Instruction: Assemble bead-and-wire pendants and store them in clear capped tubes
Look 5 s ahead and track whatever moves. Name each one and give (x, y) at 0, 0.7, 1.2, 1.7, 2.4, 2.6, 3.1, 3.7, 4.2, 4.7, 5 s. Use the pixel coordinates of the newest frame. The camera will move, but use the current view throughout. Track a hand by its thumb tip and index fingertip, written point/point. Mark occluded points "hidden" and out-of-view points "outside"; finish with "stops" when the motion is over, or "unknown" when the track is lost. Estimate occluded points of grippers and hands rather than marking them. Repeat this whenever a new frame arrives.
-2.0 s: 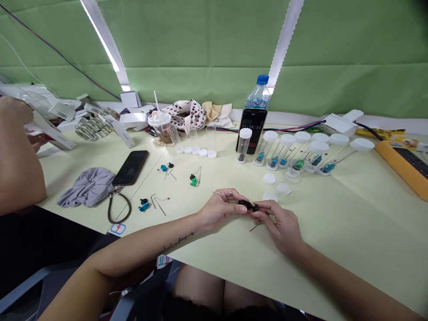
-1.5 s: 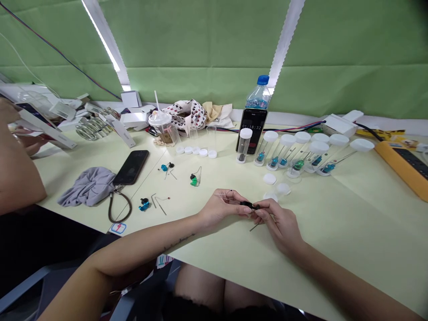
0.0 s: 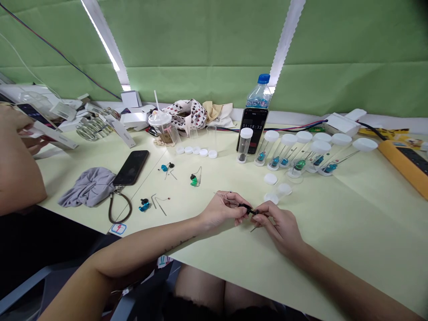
left hand: (252, 212)/(251, 210) (253, 216)/(253, 210) (251, 213)/(255, 210) (251, 212)/(252, 209) (250, 209)/(248, 212) (251, 207)/(254, 209) (247, 201)/(249, 203) (251, 210)/(248, 207) (251, 211)/(249, 206) (251, 215)/(251, 206) (250, 215)/(251, 206)
right hand: (255, 215)/(257, 219) (257, 215)/(257, 220) (257, 214)/(255, 218) (259, 211)/(253, 216) (255, 214)/(253, 208) (255, 213)/(253, 207) (255, 212)/(255, 209) (260, 207)/(255, 205) (260, 208)/(257, 213) (259, 208)/(258, 220) (259, 208)/(258, 222)

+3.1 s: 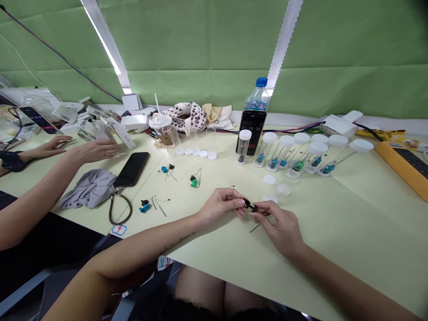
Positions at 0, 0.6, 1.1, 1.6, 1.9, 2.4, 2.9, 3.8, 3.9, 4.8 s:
left hand: (246, 201)/(248, 204) (250, 210)/(247, 208) (250, 211)/(249, 206) (250, 215)/(250, 206) (250, 215)/(250, 206) (245, 203)/(244, 199) (246, 205)/(246, 202) stops
right hand: (254, 213)/(254, 209) (259, 207)/(254, 205) (259, 208)/(256, 213) (258, 208)/(257, 221) (258, 209)/(257, 222) (255, 209)/(255, 198) (256, 210)/(253, 206) (256, 210)/(252, 209) (256, 210)/(252, 209) (256, 209)/(253, 213)

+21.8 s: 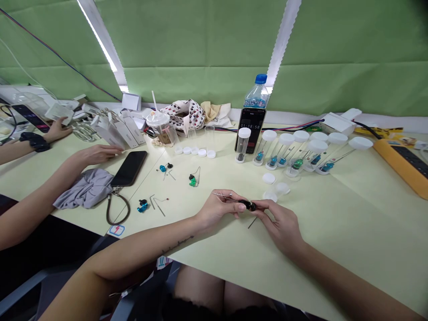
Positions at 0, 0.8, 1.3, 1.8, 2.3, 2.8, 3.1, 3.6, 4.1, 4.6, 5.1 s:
right hand: (255, 210)/(251, 206) (256, 210)/(251, 211) (255, 210)/(252, 213) (256, 209)/(253, 214) (256, 208)/(254, 217) (257, 208)/(255, 219) (257, 208)/(255, 220) (257, 208)/(254, 222) (252, 211)/(254, 197) (252, 212)/(251, 204) (255, 211)/(249, 205)

